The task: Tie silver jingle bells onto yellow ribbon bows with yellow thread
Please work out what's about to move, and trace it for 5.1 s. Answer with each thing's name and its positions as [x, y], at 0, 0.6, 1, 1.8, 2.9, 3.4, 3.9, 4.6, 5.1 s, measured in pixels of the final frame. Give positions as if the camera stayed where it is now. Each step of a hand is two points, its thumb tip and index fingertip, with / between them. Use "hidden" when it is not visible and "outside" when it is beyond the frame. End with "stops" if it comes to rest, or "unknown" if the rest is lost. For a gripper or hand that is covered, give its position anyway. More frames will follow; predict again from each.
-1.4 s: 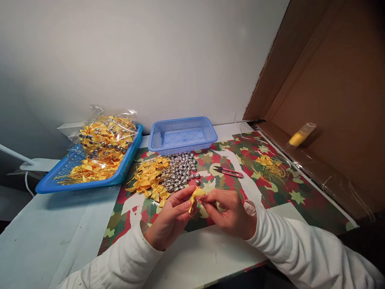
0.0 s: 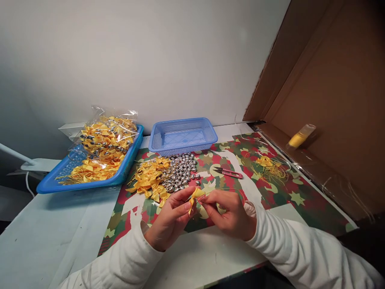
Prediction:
right hand: [207, 204]/[203, 211] [208, 205]/[203, 211] [207, 205]/[202, 211] [207, 205]/[202, 210] [207, 205]/[202, 211] [207, 205]/[202, 211] [206, 204]/[202, 212] [201, 199]/[196, 199] [203, 194]/[201, 197]

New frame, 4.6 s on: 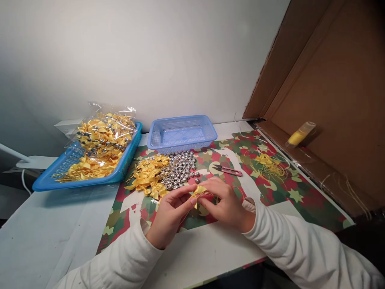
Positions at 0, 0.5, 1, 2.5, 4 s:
yellow ribbon bow: [198, 193] [199, 193] [199, 208] [198, 193] [196, 190]
left hand: [198, 199]/[196, 187] [199, 199]/[198, 188] [205, 205]/[210, 195] [196, 186]/[201, 182] [196, 177]/[194, 175]
right hand: [200, 196]/[195, 196] [203, 192]/[200, 194] [198, 203]/[197, 206] unknown

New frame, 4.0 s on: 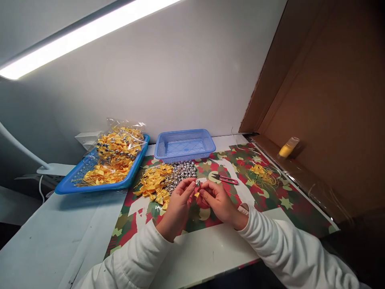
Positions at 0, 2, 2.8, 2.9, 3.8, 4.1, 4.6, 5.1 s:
yellow ribbon bow: [197, 194] [197, 183] [198, 188] [199, 188] [202, 190] stops
yellow thread with needle: hidden [271, 134] [215, 206] [215, 206] [213, 207] stops
left hand: [197, 183]/[196, 182] [195, 192]/[193, 194] [201, 191]/[198, 187] [202, 190]/[198, 187] [203, 193]/[196, 196] [203, 193]/[197, 197] [202, 194]/[196, 199] [198, 197]/[196, 201]

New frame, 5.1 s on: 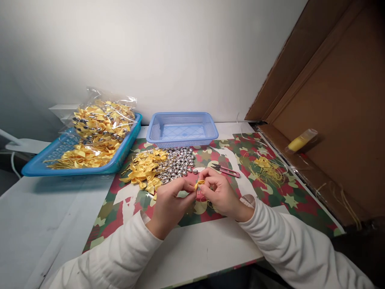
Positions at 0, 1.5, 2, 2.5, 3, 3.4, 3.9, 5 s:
left hand: [194, 189]/[191, 195] [197, 188]/[196, 188] [197, 187]/[193, 190] [197, 189]/[196, 193] [196, 190]/[195, 193] [195, 192]/[196, 195] stops
right hand: [200, 187]/[204, 199] [203, 187]/[206, 200] [203, 186]/[211, 198] [203, 189]/[207, 202] [203, 188]/[204, 201] [203, 187]/[206, 200] [204, 187]/[207, 200] [196, 199]/[206, 189]

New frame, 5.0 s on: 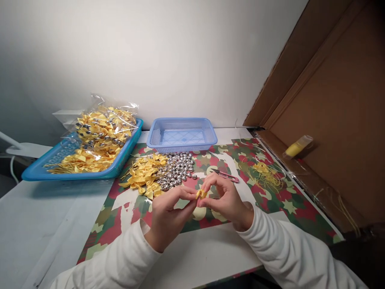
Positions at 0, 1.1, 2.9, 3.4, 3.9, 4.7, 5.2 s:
yellow ribbon bow: [201, 193] [196, 186] [196, 191] [192, 184] [194, 188] [192, 187] [193, 184]
yellow thread with needle: [209, 215] [211, 210] [289, 123] [205, 204] [204, 209] [206, 213] [209, 210]
left hand: [196, 199]/[194, 203] [194, 190]/[195, 197] [192, 192]/[194, 194] [194, 184]/[192, 184] [196, 186]/[195, 184] [198, 188]/[195, 190] [198, 187]/[199, 186]
right hand: [196, 205]/[206, 195] [196, 182]/[196, 182] outside [199, 177]/[197, 182] [199, 186]/[195, 191] [202, 185]/[200, 191] [202, 187]/[198, 189]

